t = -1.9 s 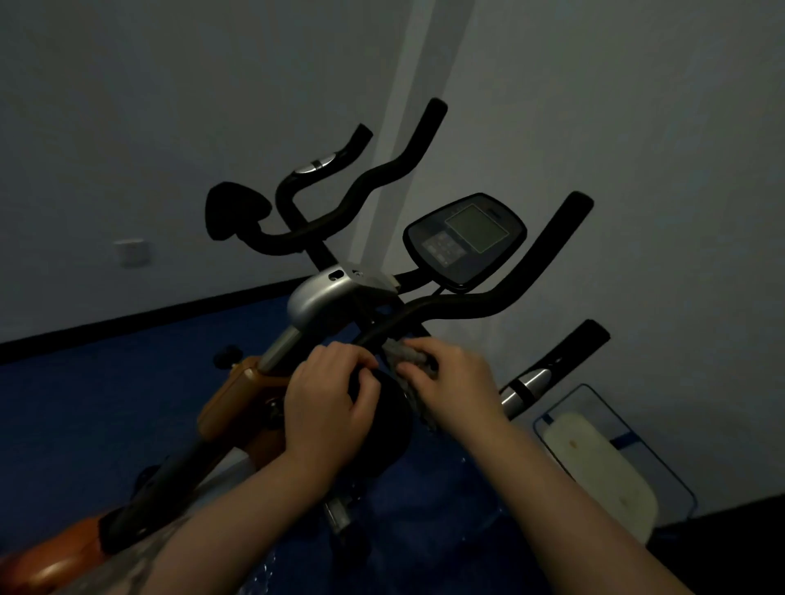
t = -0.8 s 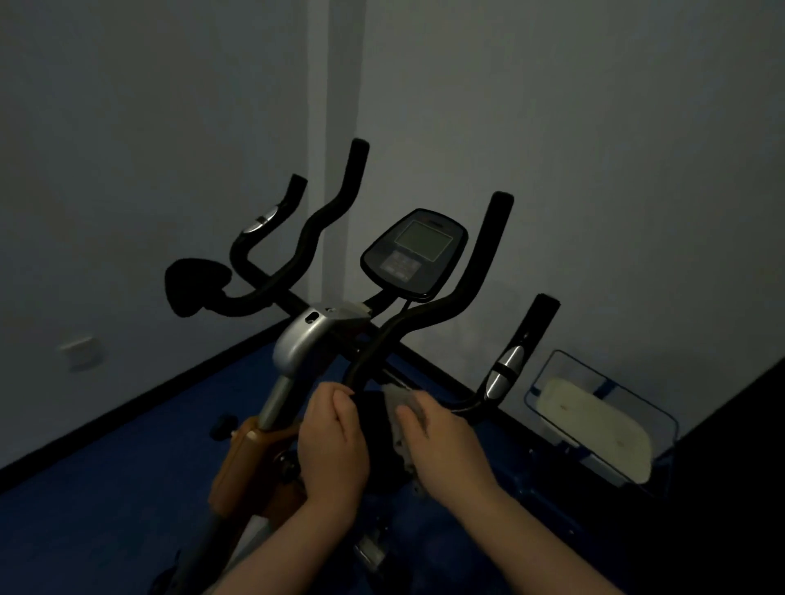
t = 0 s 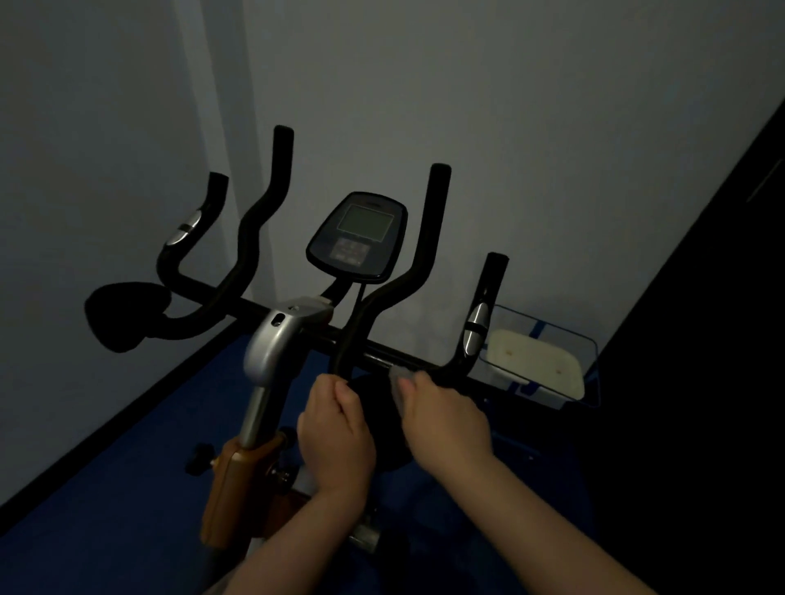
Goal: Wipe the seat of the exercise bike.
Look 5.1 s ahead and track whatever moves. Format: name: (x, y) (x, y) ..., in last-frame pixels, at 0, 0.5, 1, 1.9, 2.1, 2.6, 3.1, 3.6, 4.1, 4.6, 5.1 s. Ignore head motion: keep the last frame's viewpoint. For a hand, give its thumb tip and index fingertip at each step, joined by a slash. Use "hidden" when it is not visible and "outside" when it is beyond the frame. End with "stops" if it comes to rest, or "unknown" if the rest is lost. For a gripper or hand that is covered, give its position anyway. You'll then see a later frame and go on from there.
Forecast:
gray cleaning cloth: (397, 385) (397, 385) (434, 374) (384, 354) (400, 350) (320, 344) (320, 346) (402, 365) (392, 365) (424, 356) (476, 298)
left hand: (335, 383)/(348, 401) (334, 384)/(348, 401) (335, 383)/(349, 399) (359, 358)/(356, 369) (354, 364)/(352, 374) (351, 367)/(350, 379) (353, 366)/(353, 377) (359, 369)/(362, 377) (365, 370)/(367, 377) (374, 372)/(375, 373) (419, 343)/(416, 347)
right hand: (402, 388)/(406, 386) (401, 385)/(408, 398) (437, 348)/(432, 358) (382, 360)/(366, 356) (397, 351)/(382, 347) (310, 334)/(301, 335) (322, 337)/(309, 338) (396, 361)/(387, 362) (401, 356)/(380, 359) (433, 344)/(432, 340) (480, 296)/(475, 286)

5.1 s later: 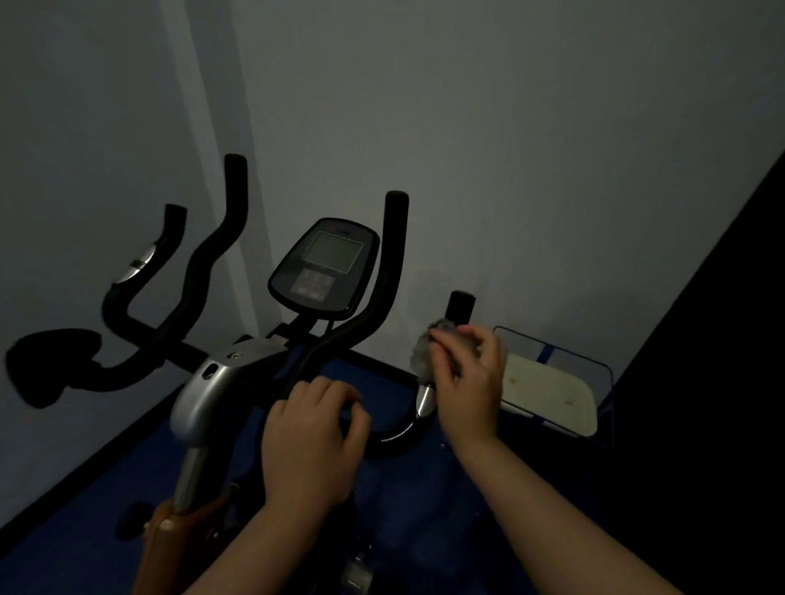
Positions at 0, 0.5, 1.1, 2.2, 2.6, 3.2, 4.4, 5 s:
gray cleaning cloth: (435, 346) (410, 393) (421, 415) (434, 318) (422, 370) (423, 370) (430, 347) (411, 419)
left hand: (357, 405)/(356, 409) (420, 385)/(393, 360) (388, 368)/(389, 379) (347, 402)/(356, 397) (345, 405)/(357, 401) (330, 430)/(335, 432) (334, 445)/(337, 449) (332, 442)/(335, 443)
right hand: (438, 345)/(436, 331) (418, 381)/(411, 343) (435, 419)/(424, 374) (459, 269)/(449, 277) (432, 333)/(458, 319) (426, 339)/(482, 306) (426, 338)/(482, 315) (413, 381)/(407, 377)

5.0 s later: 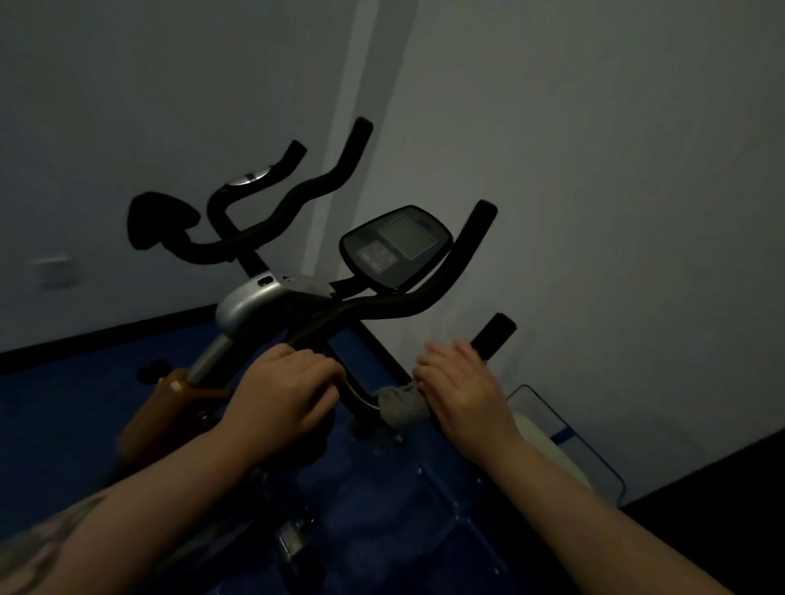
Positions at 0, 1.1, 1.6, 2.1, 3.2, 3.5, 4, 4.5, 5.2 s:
gray cleaning cloth: (407, 404) (408, 399) (421, 388) (430, 396) (406, 395) (404, 403) (379, 421) (438, 392) (391, 401)
left hand: (333, 381)/(334, 385) (328, 374)/(327, 379) (334, 384)/(334, 385) (334, 378)/(325, 390) (309, 368)/(317, 375) (295, 364)/(306, 367) (296, 365)/(306, 368) (317, 375)/(310, 382) (317, 377)/(319, 381)
right hand: (424, 372)/(421, 367) (428, 371)/(430, 374) (435, 362)/(442, 373) (448, 355)/(454, 366) (424, 371)/(421, 386) (421, 382)/(428, 378) (399, 393)/(409, 405) (446, 374)/(449, 362) (403, 377)/(409, 390)

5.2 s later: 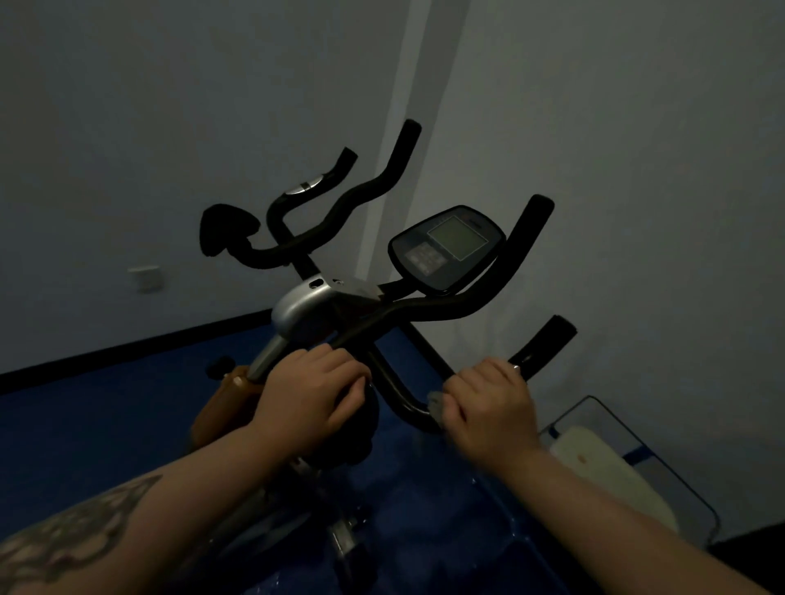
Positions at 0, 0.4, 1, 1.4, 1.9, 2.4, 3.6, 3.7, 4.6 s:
gray cleaning cloth: (438, 406) (436, 390) (435, 409) (432, 410) (440, 405) (468, 386) (394, 398) (395, 400) (405, 393)
right hand: (450, 382)/(457, 395) (431, 399)/(435, 405) (453, 382)/(464, 391) (437, 391)/(444, 400) (458, 398)/(465, 388) (503, 359)/(501, 369) (404, 389)/(402, 370) (404, 395)/(397, 372) (413, 406)/(420, 401)

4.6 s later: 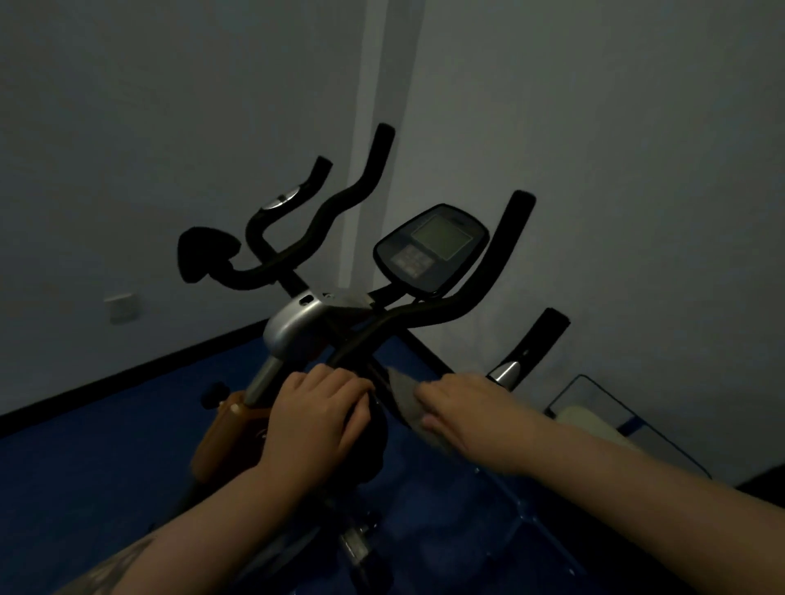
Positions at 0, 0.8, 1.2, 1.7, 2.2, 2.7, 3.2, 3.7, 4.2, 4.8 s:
gray cleaning cloth: (411, 402) (486, 375) (478, 388) (518, 357) (490, 384) (423, 406) (417, 567) outside outside hidden
left hand: (365, 396)/(370, 395) (388, 392)/(379, 409) (390, 394)/(379, 411) (388, 392)/(377, 409) (388, 393)/(376, 410) (373, 412)/(386, 404) (431, 528)/(447, 464) outside outside unknown
right hand: (420, 414)/(426, 408) (493, 389)/(481, 361) (467, 413)/(455, 386) (490, 375)/(474, 373) (442, 410)/(434, 399) (438, 402)/(428, 403) (456, 457)/(427, 460) outside outside unknown

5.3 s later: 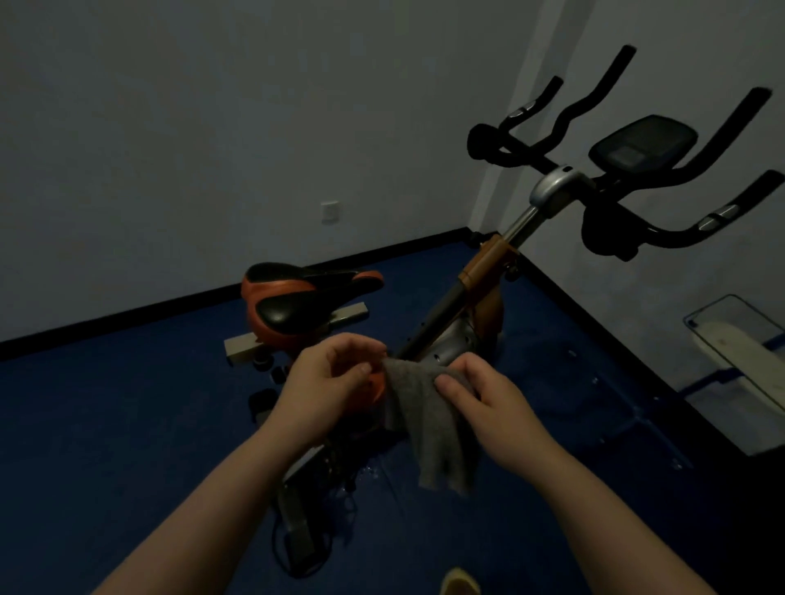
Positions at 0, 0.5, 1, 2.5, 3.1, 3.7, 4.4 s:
gray cleaning cloth: (432, 420) (386, 348) (344, 286) (294, 301) (334, 275) (349, 286) (298, 291)
left hand: (367, 364)/(384, 349) (310, 334)/(321, 326) (266, 293)/(278, 285) (243, 300)/(256, 291) (273, 297)/(285, 300) (274, 291)/(284, 295) (278, 286)/(239, 268)
right hand: (437, 378)/(444, 393) (382, 316)/(387, 324) (340, 258)/(346, 263) (294, 282)/(307, 266) (311, 278)/(312, 260) (334, 261)/(332, 272) (271, 260)/(265, 264)

